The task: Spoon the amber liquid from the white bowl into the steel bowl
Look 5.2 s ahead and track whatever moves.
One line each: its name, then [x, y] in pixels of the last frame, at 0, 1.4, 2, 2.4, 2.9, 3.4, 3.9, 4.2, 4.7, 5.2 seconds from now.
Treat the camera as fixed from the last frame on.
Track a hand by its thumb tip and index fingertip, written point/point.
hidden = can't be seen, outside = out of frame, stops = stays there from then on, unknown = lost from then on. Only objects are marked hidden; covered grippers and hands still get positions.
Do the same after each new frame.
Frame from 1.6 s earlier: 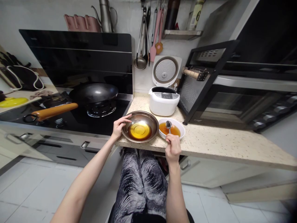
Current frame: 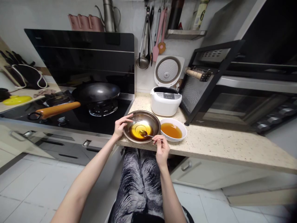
metal spoon: [148, 136] [163, 131] [173, 131] [169, 131] [170, 131] [152, 134] [150, 135] [149, 136] [150, 133] [154, 132]
right hand: [159, 138]/[154, 141] [177, 139]/[172, 140] [181, 140]/[176, 140] [167, 141]/[161, 140] [178, 145]/[172, 145] [161, 140]/[156, 143] [158, 139]/[154, 142] [158, 138]/[153, 141] [163, 138]/[158, 140] [168, 139]/[163, 141]

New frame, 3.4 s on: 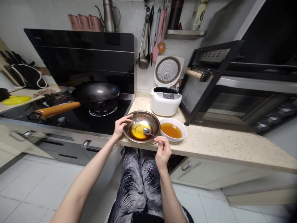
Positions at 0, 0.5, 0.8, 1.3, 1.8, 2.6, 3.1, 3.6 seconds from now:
metal spoon: [152, 134] [150, 135] [148, 136] [150, 133] [154, 132] [172, 131] stops
right hand: [161, 140]/[156, 143] [158, 139]/[154, 142] [157, 138]/[153, 141] [163, 138]/[158, 140] [167, 139]/[163, 141] [186, 141]/[180, 141] [173, 142]/[167, 142] [170, 143]/[164, 142]

